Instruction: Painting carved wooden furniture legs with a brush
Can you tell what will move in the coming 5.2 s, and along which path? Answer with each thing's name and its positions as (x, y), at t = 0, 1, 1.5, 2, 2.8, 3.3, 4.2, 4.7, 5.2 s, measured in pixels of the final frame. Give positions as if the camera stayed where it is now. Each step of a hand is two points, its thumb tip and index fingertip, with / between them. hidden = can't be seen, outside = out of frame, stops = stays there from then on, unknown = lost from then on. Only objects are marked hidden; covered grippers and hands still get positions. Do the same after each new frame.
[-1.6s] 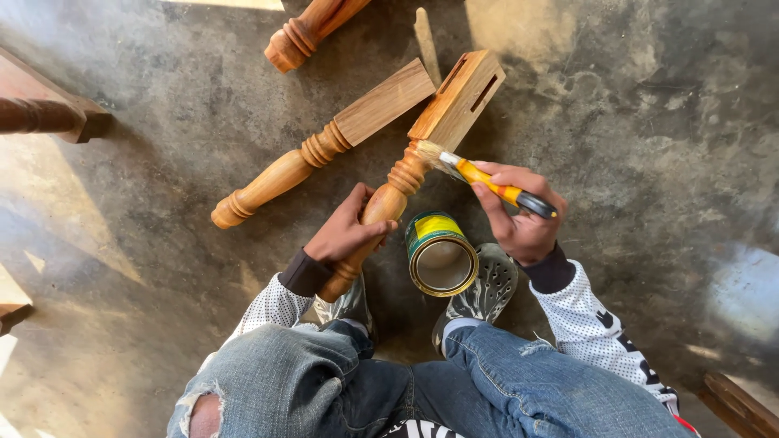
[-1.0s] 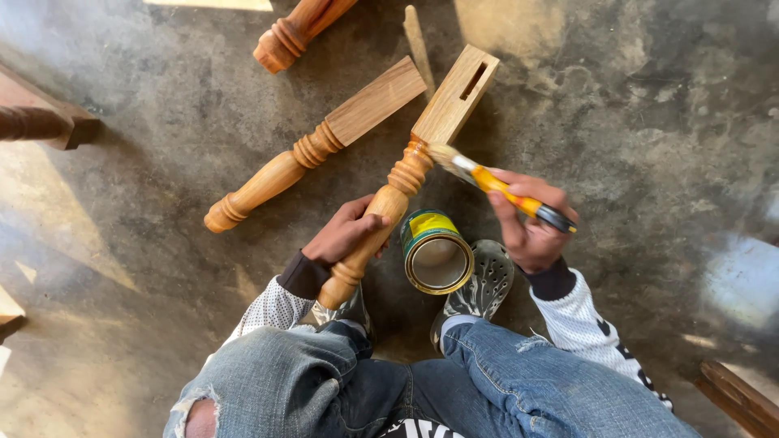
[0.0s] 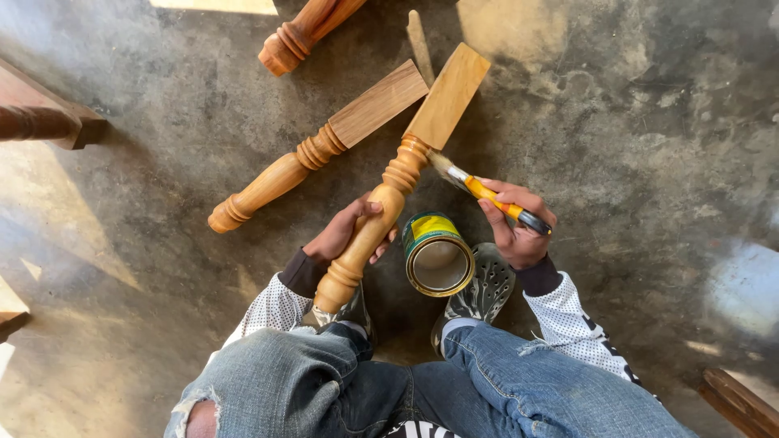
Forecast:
light carved wooden leg with slots: (405, 170) (406, 190) (403, 200) (395, 192) (397, 188) (396, 192) (391, 197) stops
paintbrush with yellow and black handle: (484, 192) (505, 196) (580, 141) (573, 160) (520, 168) (568, 125) (546, 132) (565, 112) (587, 94)
left hand: (377, 207)/(390, 207) (383, 248)/(390, 226) (370, 268)/(385, 236) (363, 254)/(363, 206) (371, 245)/(359, 202) (366, 250)/(359, 206) (363, 252)/(355, 207) stops
right hand: (481, 198)/(497, 199) (499, 201)/(527, 196) (577, 146)/(616, 136) (572, 162)/(610, 156) (515, 165)/(544, 166) (565, 127)/(600, 120) (539, 124)/(570, 123) (559, 104)/(590, 107) (584, 91)/(621, 83)

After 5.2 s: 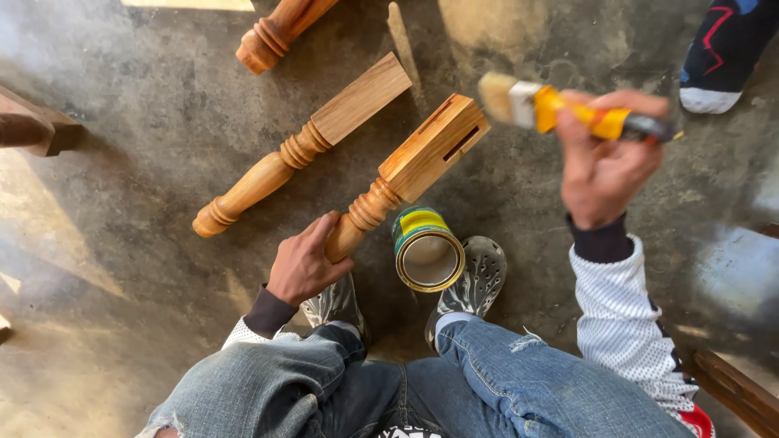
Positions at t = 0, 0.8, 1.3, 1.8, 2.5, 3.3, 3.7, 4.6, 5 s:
light carved wooden leg with slots: (375, 206) (380, 194) (380, 202) (384, 202) (381, 183) (383, 177) (383, 164) (396, 183) (376, 172)
paintbrush with yellow and black handle: (570, 113) (499, 161) (534, 150) (570, 137) (446, 208) (453, 212) (470, 214) (465, 227) (471, 229)
left hand: (345, 265)/(338, 218) (363, 255)/(350, 213) (351, 264)/(348, 219) (355, 265)/(352, 221) (366, 248)/(357, 210) (368, 249)/(371, 209) (367, 233)/(353, 191) (384, 259)/(380, 211) (368, 252)/(379, 226)
right hand: (566, 109)/(602, 102) (489, 162)/(516, 160) (532, 156)/(564, 147) (571, 137)/(605, 135) (442, 217)/(461, 218) (454, 230)/(480, 231) (465, 224)/(494, 225) (459, 243)/(487, 244) (469, 240)/(493, 244)

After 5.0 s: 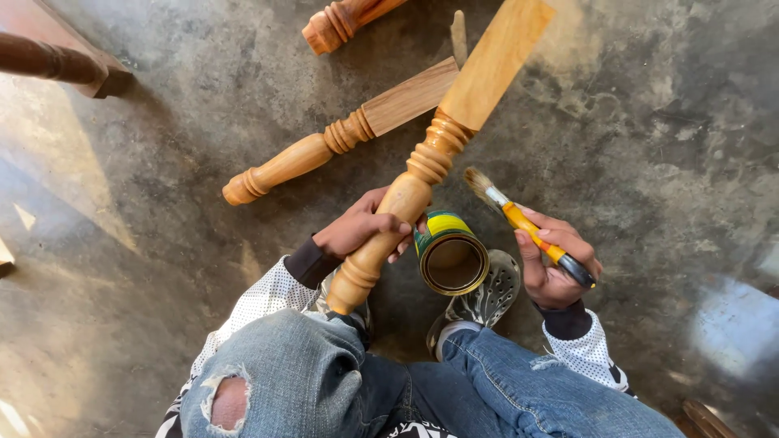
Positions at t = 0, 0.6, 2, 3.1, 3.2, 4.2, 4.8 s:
light carved wooden leg with slots: (436, 152) (418, 161) (391, 150) (394, 149) (394, 148) (398, 155) (427, 178)
paintbrush with yellow and black handle: (523, 221) (504, 197) (491, 182) (482, 174) (488, 172) (508, 190) (543, 176)
left hand: (415, 229)/(427, 207) (407, 230)/(407, 206) (388, 223)/(388, 199) (386, 224)/(392, 199) (384, 223)/(391, 200) (365, 231)/(395, 216) (385, 246)/(397, 237)
right hand: (521, 232)/(544, 238) (503, 207)/(528, 208) (487, 188)/(505, 190) (479, 177)/(496, 177) (487, 178)/(506, 177) (505, 200)/(527, 202) (537, 194)/(577, 183)

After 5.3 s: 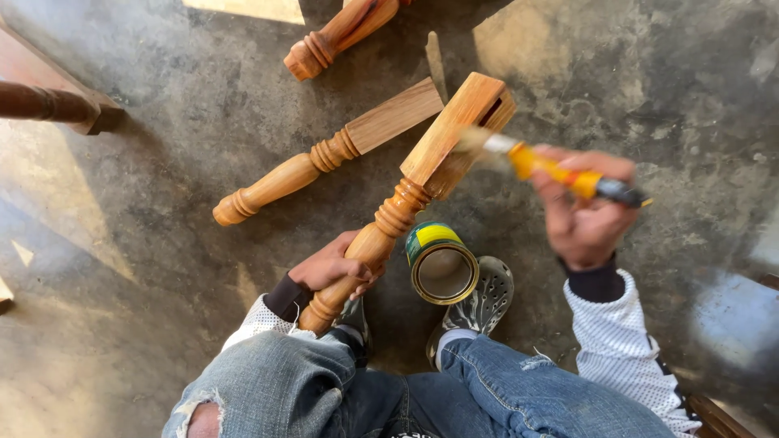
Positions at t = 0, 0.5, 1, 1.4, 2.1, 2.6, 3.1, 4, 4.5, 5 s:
light carved wooden leg with slots: (402, 207) (395, 205) (395, 210) (396, 210) (375, 190) (376, 165) (361, 162) (356, 164) (356, 137) (376, 180)
paintbrush with yellow and black handle: (542, 167) (497, 206) (605, 129) (507, 192) (600, 192) (581, 210) (582, 208) (579, 209) (578, 213) (581, 215)
left hand: (364, 277)/(375, 264) (364, 265)/(361, 236) (361, 273)/(361, 240) (361, 273)/(364, 239) (357, 256)/(354, 225) (374, 222)/(349, 191) (346, 211)/(319, 186) (340, 208)/(314, 186) (351, 205)/(328, 166) (362, 241)/(363, 237)
right hand: (538, 173)/(575, 162) (487, 208)/(513, 204) (600, 116)/(629, 125) (497, 188)/(523, 184) (612, 196)/(637, 191) (596, 204)/(610, 213) (596, 213)/(615, 210) (593, 217)/(613, 212) (590, 220)/(610, 217) (595, 222)/(610, 218)

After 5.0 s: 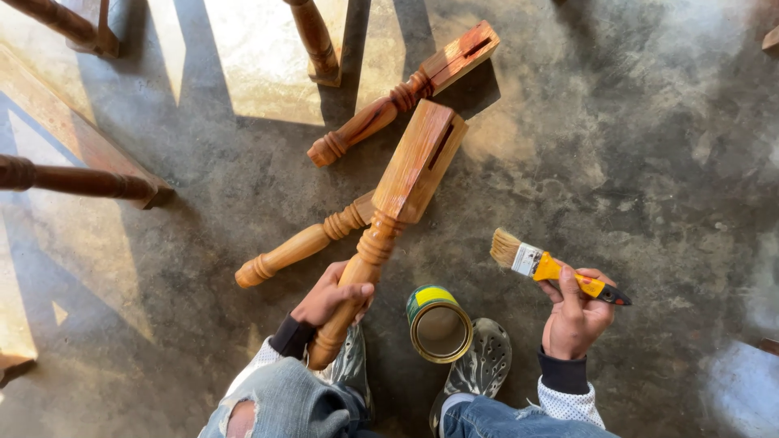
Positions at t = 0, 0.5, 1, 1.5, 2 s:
light carved wooden leg with slots: (379, 240) (372, 88) (331, 157) (399, 152) (549, 82)
paintbrush with yellow and black handle: (556, 270) (552, 267) (577, 294) (566, 295) (578, 290)
left hand: (366, 291)/(367, 289) (379, 144)/(371, 132) (311, 205)/(295, 163) (364, 197)/(383, 121) (509, 129)/(489, 104)
right hand: (568, 275)/(581, 272) (568, 273)/(580, 271) (593, 301)/(607, 300) (581, 303)/(589, 298) (595, 300)/(600, 296)

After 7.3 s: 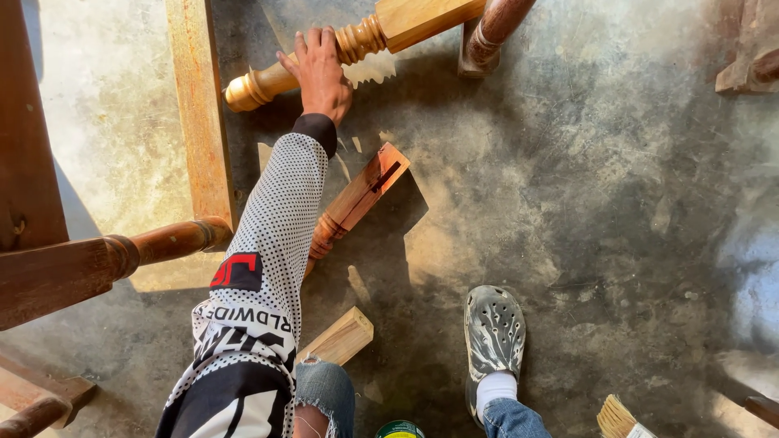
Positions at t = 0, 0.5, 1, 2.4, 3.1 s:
light carved wooden leg with slots: (359, 40) (361, 48) (324, 56) stops
paintbrush with yellow and black handle: hidden hidden hidden (405, 98) (610, 383)
left hand: (336, 82)/(329, 28) (331, 83)/(335, 40) (354, 224)/(335, 193) (333, 323)/(330, 313) (345, 333)/(340, 327)

